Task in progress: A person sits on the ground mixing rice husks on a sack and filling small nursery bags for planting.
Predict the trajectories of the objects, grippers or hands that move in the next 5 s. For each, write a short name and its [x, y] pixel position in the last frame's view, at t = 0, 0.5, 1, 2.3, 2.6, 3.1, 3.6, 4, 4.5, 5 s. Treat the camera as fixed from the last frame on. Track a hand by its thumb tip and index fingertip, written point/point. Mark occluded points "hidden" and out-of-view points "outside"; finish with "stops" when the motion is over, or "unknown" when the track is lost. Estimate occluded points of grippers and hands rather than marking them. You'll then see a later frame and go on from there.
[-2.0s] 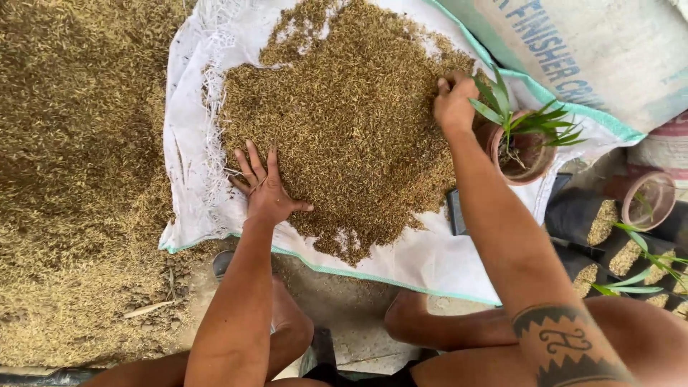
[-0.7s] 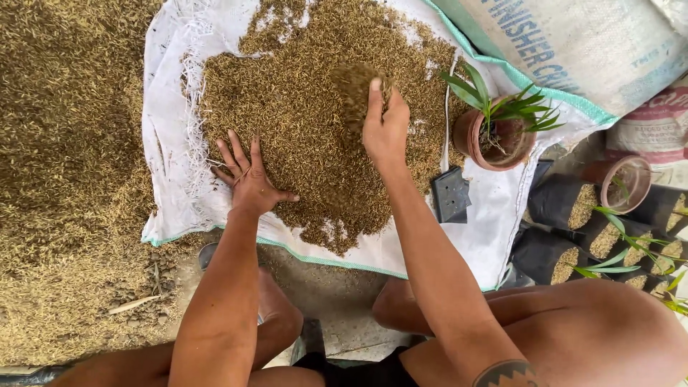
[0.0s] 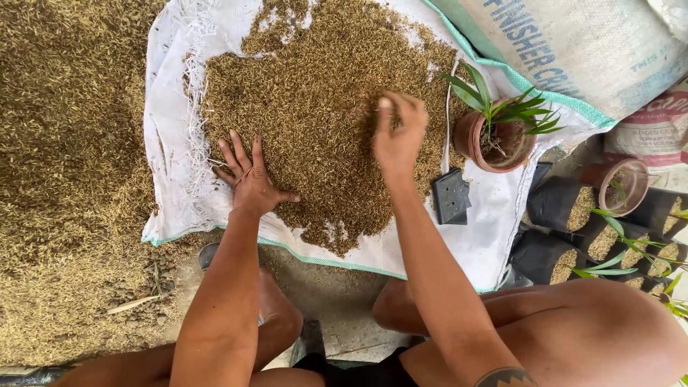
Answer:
pile of rice husks: [328, 116] [331, 117] [328, 118] [329, 119] [328, 123] [327, 119] [328, 123] [326, 121] [336, 123] [347, 121]
left hand: [298, 197]/[254, 131] [298, 198]/[255, 132] [298, 197]/[254, 132] [299, 196]/[257, 127] [297, 196]/[257, 129] [294, 197]/[256, 133] [294, 197]/[258, 131] [290, 194]/[253, 130] [303, 189]/[253, 129] [299, 156]/[259, 135]
right hand: [386, 104]/[381, 95] [410, 123]/[411, 120] [404, 130]/[410, 126] [379, 148]/[400, 160] [378, 126]/[389, 127] [407, 141]/[412, 130] [389, 104]/[389, 117] [414, 121]/[423, 111] [356, 138]/[392, 148] [360, 153]/[379, 160]

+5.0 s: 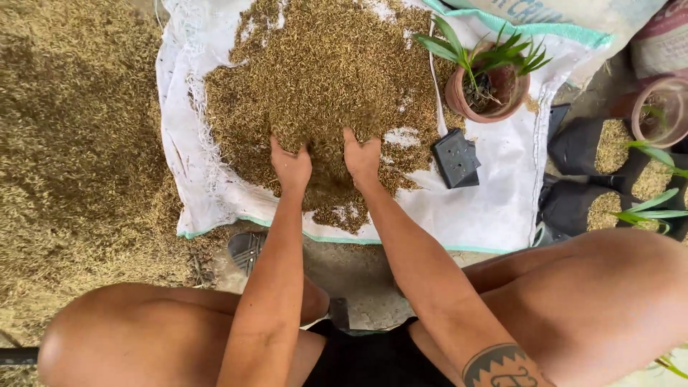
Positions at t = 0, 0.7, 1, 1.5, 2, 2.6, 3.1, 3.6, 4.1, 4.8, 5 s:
white woven sack with green trim: [360, 120] [360, 120] [360, 120] [360, 120] [372, 113] [386, 87] [374, 105] [371, 111] [359, 120] stops
pile of rice husks: [326, 102] [356, 113] [358, 114] [369, 108] [360, 129] [360, 129] [360, 129] [360, 129] [337, 128] [318, 129] [318, 127]
left hand: [302, 145]/[268, 135] [322, 143]/[291, 145] [346, 155]/[312, 163] [349, 108]/[323, 104] [292, 180]/[257, 201] [261, 141]/[273, 153] [248, 210]/[249, 217] [271, 217]/[258, 167] [167, 242]/[156, 240] [290, 175]/[288, 169] [288, 182]/[276, 175]
right hand: [349, 131]/[375, 137] [393, 141]/[398, 147] [373, 160]/[376, 172] [384, 99]/[379, 123] [382, 201]/[393, 228] [442, 170]/[441, 181] [406, 208]/[411, 213] [351, 230]/[355, 236] [336, 162]/[339, 145] [363, 143]/[365, 166] [340, 155]/[339, 146]

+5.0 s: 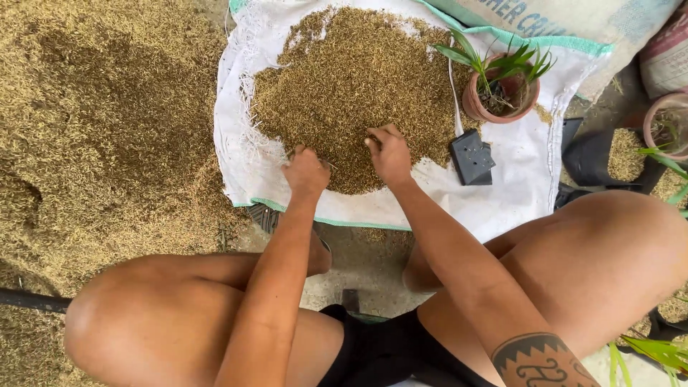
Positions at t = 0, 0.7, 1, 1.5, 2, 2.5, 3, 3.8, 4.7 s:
pile of rice husks: [354, 99] [351, 101] [345, 103] [339, 100] [335, 101] [344, 96] [347, 85] [351, 85] [353, 91]
left hand: [322, 164]/[312, 159] [115, 95]/[83, 108] [154, 94]/[143, 74] [150, 39]/[136, 29] [166, 49]/[137, 41] [206, 51]/[197, 29] [325, 102]/[293, 111] [337, 94]/[306, 97] [351, 129]/[317, 127]
right hand: [370, 140]/[370, 133] [370, 117]/[379, 123] [365, 152]/[358, 147] [313, 157]/[315, 158] [345, 160]/[328, 153] [369, 100]/[370, 71] [395, 105]/[415, 112] [368, 88]/[392, 93] [393, 107]/[393, 112]

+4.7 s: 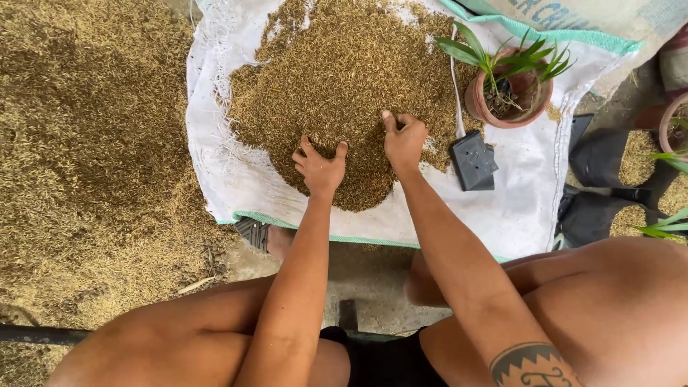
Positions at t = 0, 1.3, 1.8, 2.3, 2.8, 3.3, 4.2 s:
black plastic nursery bag: [473, 164] [473, 164] [430, 163] [398, 164] [390, 181] [393, 186] [373, 178]
folded black nursery bags: [474, 158] [474, 158] [433, 160] [404, 159] [393, 176] [400, 179] [450, 156]
pile of rice husks: [344, 101] [340, 105] [341, 103] [361, 101] stops
left hand: [343, 142]/[304, 137] [340, 96]/[300, 80] [385, 130]/[381, 116] [384, 161]/[382, 162] [398, 166]/[387, 166] [402, 171]/[391, 177] [366, 144]/[361, 168]
right hand: [388, 116]/[388, 121] [388, 94]/[392, 97] [455, 154]/[457, 151] [409, 177]/[412, 172] [398, 175]/[403, 175] [387, 180]/[401, 168] [452, 141]/[456, 143]

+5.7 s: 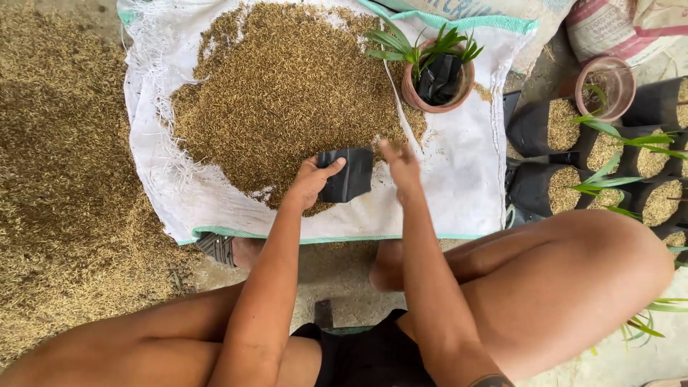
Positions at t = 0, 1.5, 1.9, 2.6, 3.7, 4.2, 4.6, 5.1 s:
black plastic nursery bag: [346, 175] [365, 190] [361, 189] [362, 194] [356, 200] [359, 210] [359, 212] [353, 210]
left hand: [343, 159]/[337, 161] [343, 203]/[348, 200] [339, 210]/[343, 188] [336, 220]/[349, 185] [330, 210]/[334, 189] [340, 215]/[341, 198] [338, 217]/[341, 198] [331, 225]/[329, 204]
right hand: [383, 139]/[393, 145] [377, 179]/[383, 177] [382, 178]/[386, 176] [385, 198]/[376, 177] [376, 202]/[374, 188] [375, 209]/[374, 189] [374, 207]/[372, 190] [374, 205]/[369, 185]

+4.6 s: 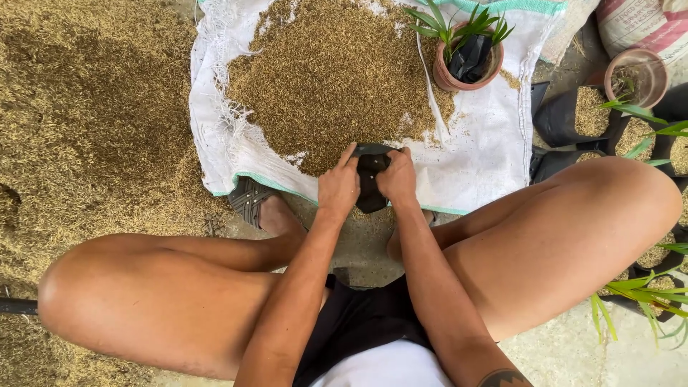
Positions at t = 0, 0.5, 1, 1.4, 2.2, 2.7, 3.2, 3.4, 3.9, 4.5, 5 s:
black plastic nursery bag: [372, 176] [367, 174] [361, 162] [362, 163] [369, 157] [358, 156] [359, 157] [365, 154] [368, 158] [358, 158] [359, 155]
left hand: [351, 176]/[356, 161] [345, 186]/[345, 168] [340, 174]/[340, 152] [339, 174]/[341, 153] [340, 175]/[343, 153] [339, 170]/[339, 147] [343, 169]/[342, 142] stops
right hand: [386, 173]/[387, 158] [387, 170]/[383, 151] [386, 167]/[377, 148] [384, 165]/[381, 147] [352, 164]/[351, 157] [284, 80]/[301, 17] [322, 74]/[311, 57] [325, 66]/[338, 41] [357, 118]/[382, 98] [349, 166]/[352, 149] [356, 168]/[358, 142]

